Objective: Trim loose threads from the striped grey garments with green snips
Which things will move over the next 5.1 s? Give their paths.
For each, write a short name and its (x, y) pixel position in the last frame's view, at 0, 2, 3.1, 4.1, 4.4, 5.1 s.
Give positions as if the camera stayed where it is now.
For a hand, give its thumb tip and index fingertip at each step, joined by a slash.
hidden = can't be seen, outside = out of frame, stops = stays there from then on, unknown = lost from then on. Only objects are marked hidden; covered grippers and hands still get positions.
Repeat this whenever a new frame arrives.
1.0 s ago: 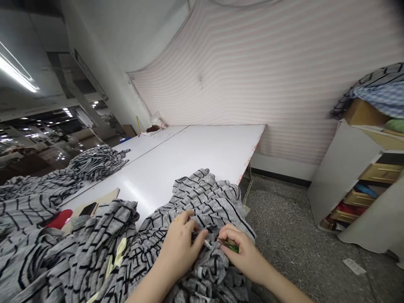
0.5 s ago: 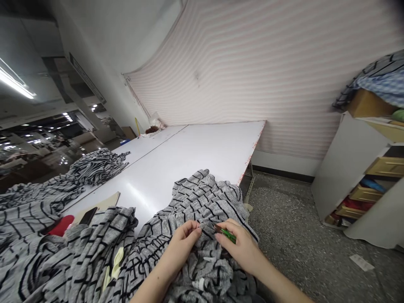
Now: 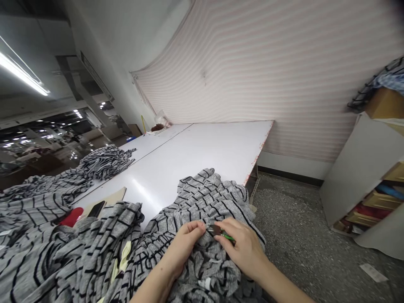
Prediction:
green thread snips: (223, 235) (221, 224) hidden hidden (216, 274) (237, 237)
grey garment with black stripes: (207, 248) (203, 248) (213, 182) (203, 215) (196, 236) (192, 242)
left hand: (208, 224)/(207, 233) (207, 270)/(207, 267) unknown
right hand: (220, 236)/(213, 226) (215, 221)/(212, 221) unknown

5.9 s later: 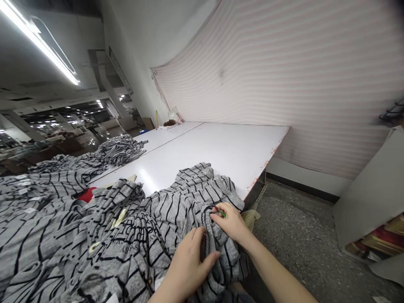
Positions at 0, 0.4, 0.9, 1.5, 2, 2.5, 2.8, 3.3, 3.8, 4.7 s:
green thread snips: (221, 213) (220, 221) (211, 245) (208, 245) (210, 245) (208, 248) (207, 248) (210, 249) (208, 255) (211, 256)
grey garment with black stripes: (196, 226) (197, 232) (195, 236) (187, 247) (187, 251) (185, 255) (185, 258) (185, 261) stops
left hand: (214, 249)/(209, 234) (200, 226)/(198, 228) (185, 242)/(191, 228) (190, 245)/(182, 237) (190, 250)/(183, 243) (189, 252)/(183, 244) (186, 253)/(179, 243) (187, 257)/(181, 249) (194, 260)/(192, 253) (194, 264)/(192, 257)
right hand: (215, 212)/(215, 212) (212, 222)/(213, 220) (213, 242)/(206, 239) (202, 247)/(196, 238) (199, 248)/(197, 247) (203, 250)/(196, 242) (200, 252)/(194, 244) (201, 252)/(196, 247) (202, 254)/(196, 254) (202, 260)/(196, 257)

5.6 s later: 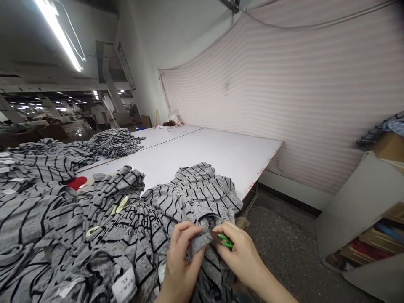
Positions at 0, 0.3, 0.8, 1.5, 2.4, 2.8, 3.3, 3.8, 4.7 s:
green thread snips: (223, 240) (226, 231) (223, 231) (216, 238) (226, 239) (214, 245) (245, 220) (240, 230) (219, 241)
left hand: (202, 244)/(202, 231) (201, 237)/(204, 233) (195, 232)/(198, 229) (196, 231)/(201, 229) (184, 245)/(185, 235) (194, 250)/(191, 240) (139, 246)/(142, 258) unknown
right hand: (221, 242)/(214, 234) (221, 226)/(221, 229) (211, 226)/(214, 235) (215, 239)/(207, 232) (216, 240)/(215, 237) (209, 244)/(201, 241) (236, 216)/(239, 218) (227, 229)/(229, 231) (217, 243)/(208, 233)

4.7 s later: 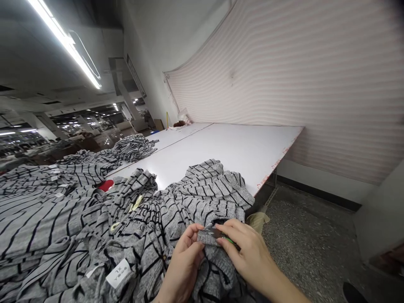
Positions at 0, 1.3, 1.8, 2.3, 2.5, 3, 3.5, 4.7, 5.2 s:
green thread snips: (225, 238) (231, 237) (237, 228) (227, 241) (231, 240) (227, 241) (234, 238) (256, 223) (252, 235)
left hand: (207, 241)/(203, 228) (203, 238)/(200, 226) (214, 240)/(218, 234) (205, 233)/(211, 231) (204, 230)/(208, 228) (208, 234)/(215, 228) (209, 233)/(210, 222) (183, 231)/(186, 247) (161, 229)/(162, 239)
right hand: (223, 239)/(214, 230) (226, 234)/(218, 231) (237, 227)/(232, 227) (226, 242)/(220, 233) (227, 241)/(221, 230) (229, 241)/(221, 235) (223, 240)/(219, 229) (245, 220)/(248, 221) (242, 232)/(239, 224)

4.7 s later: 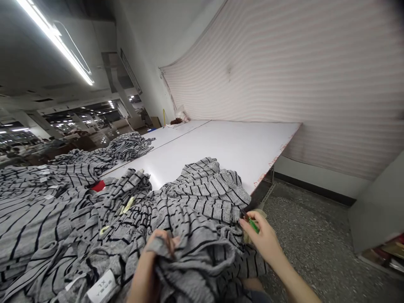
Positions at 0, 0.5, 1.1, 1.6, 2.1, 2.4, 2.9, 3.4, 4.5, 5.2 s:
green thread snips: (252, 224) (248, 236) (232, 222) (243, 202) (243, 205) (244, 211) (246, 208) (243, 213) (225, 236) (229, 234)
grey garment with black stripes: (197, 236) (192, 236) (185, 238) (198, 231) (201, 239) (204, 247) (205, 253) (206, 243) (201, 228) (200, 229)
left hand: (174, 237)/(177, 253) (151, 234)/(153, 245) (143, 254)/(144, 266) (185, 280)/(204, 264) (204, 219)/(207, 226) (183, 205)/(189, 206) outside/(173, 279) (224, 275)/(225, 244) (207, 234)/(202, 224) (207, 235)/(203, 227)
right hand: (241, 221)/(244, 221) (238, 233)/(235, 224) (228, 220)/(223, 214) (234, 199)/(234, 197) (234, 201)/(237, 204) (234, 205)/(237, 203) (236, 206)/(239, 200) (235, 212)/(234, 206) (224, 236)/(216, 223) (223, 232)/(215, 223)

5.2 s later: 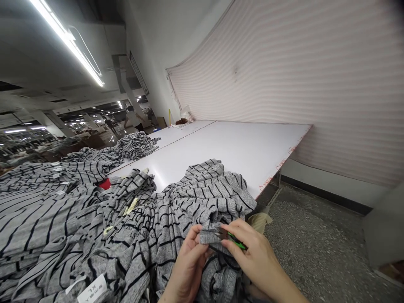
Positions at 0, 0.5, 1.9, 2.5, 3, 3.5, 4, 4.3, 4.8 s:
green thread snips: (232, 239) (230, 236) (236, 253) (232, 238) (232, 241) (235, 243) (234, 238) (233, 232) (231, 242)
left hand: (210, 239)/(206, 230) (211, 239)/(206, 229) (213, 243)/(211, 232) (213, 241)/(206, 232) (211, 240)/(204, 229) (211, 240)/(208, 224) (210, 237)/(212, 234) (207, 234)/(207, 229) (203, 231)/(204, 227)
right hand: (226, 237)/(219, 227) (223, 239)/(218, 226) (222, 249)/(228, 261) (230, 238)/(222, 231) (228, 239)/(220, 231) (232, 243)/(226, 232) (226, 238)/(223, 229) (219, 224)/(218, 232) (221, 241)/(215, 234)

